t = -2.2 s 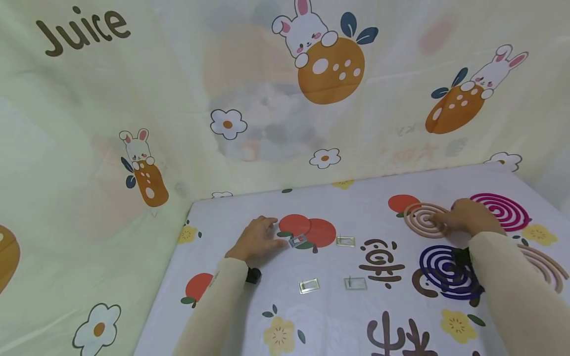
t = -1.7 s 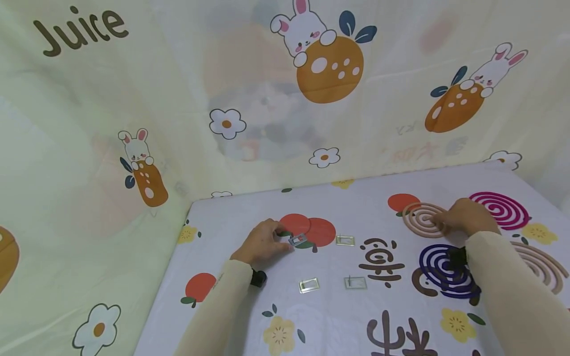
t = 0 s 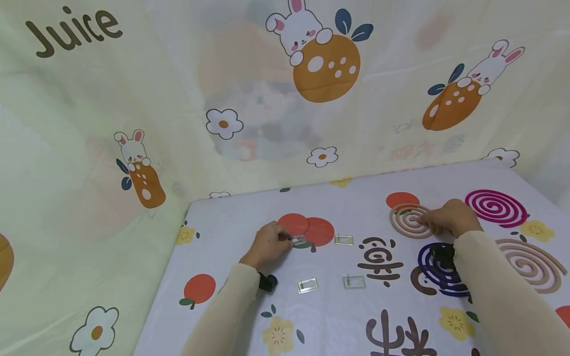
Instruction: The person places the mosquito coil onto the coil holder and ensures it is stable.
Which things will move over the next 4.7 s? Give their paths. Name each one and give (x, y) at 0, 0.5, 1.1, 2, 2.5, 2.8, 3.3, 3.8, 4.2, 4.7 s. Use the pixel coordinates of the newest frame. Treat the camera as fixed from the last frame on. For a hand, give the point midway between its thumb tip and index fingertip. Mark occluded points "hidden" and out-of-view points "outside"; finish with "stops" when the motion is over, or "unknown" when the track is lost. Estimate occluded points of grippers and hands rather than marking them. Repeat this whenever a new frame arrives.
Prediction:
tan mosquito coil: (413, 221) (413, 219) (410, 221) (402, 223) (398, 222) (397, 224) (390, 225) (378, 237) (373, 245) (369, 253)
left hand: (301, 239) (303, 240) (307, 242) (325, 262) (344, 286) (353, 297) (357, 295) (360, 297) (363, 297) (366, 298)
right hand: (431, 223) (434, 219) (429, 212) (421, 213) (415, 211) (414, 213) (405, 214) (394, 223) (389, 229) (382, 235)

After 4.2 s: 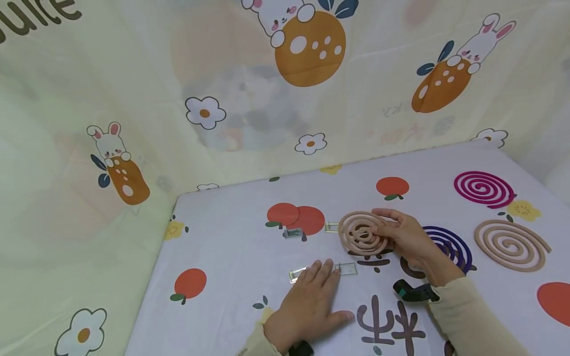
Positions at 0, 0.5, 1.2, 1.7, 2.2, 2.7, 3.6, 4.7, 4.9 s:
tan mosquito coil: (363, 232) (360, 240) (355, 249) (351, 255) (350, 260) (348, 263) stops
right hand: (379, 217) (372, 223) (366, 231) (362, 235) (358, 238) (355, 241) (354, 241) stops

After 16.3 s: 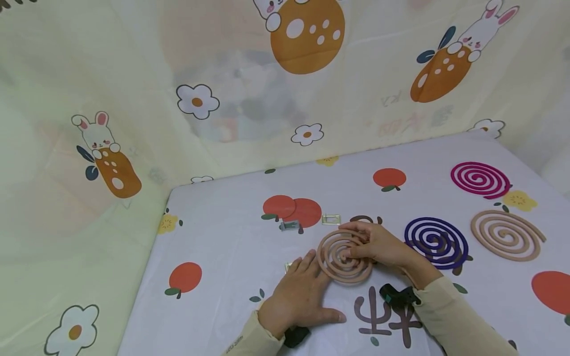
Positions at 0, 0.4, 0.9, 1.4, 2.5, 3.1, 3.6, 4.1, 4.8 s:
tan mosquito coil: (345, 257) (345, 257) (345, 258) (346, 258) (351, 252) (357, 242) (363, 231) (366, 221) (368, 214)
left hand: (349, 281) (337, 273) (339, 259) (345, 260) (350, 252) (354, 242) (359, 233) (363, 223) (365, 215)
right hand: (349, 237) (351, 237) (358, 238) (364, 243) (372, 240) (376, 230) (379, 221) (381, 212) (381, 203)

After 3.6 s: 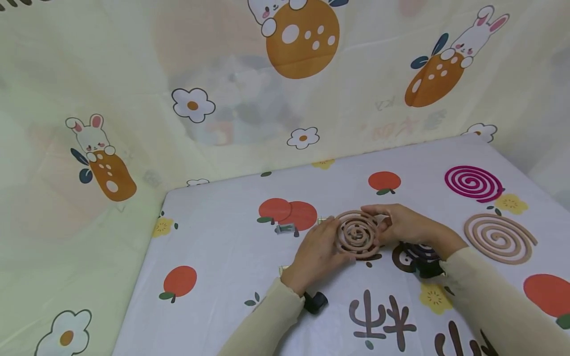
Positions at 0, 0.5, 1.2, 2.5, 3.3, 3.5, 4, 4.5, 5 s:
tan mosquito coil: (358, 234) (361, 224) (363, 217) stops
left hand: (354, 236) (358, 225) (361, 218) (352, 214) (329, 215) (330, 215) (332, 218) stops
right hand: (374, 224) (376, 215) (376, 206) (381, 202) (401, 217) (407, 222) (418, 227) (419, 232) (421, 234)

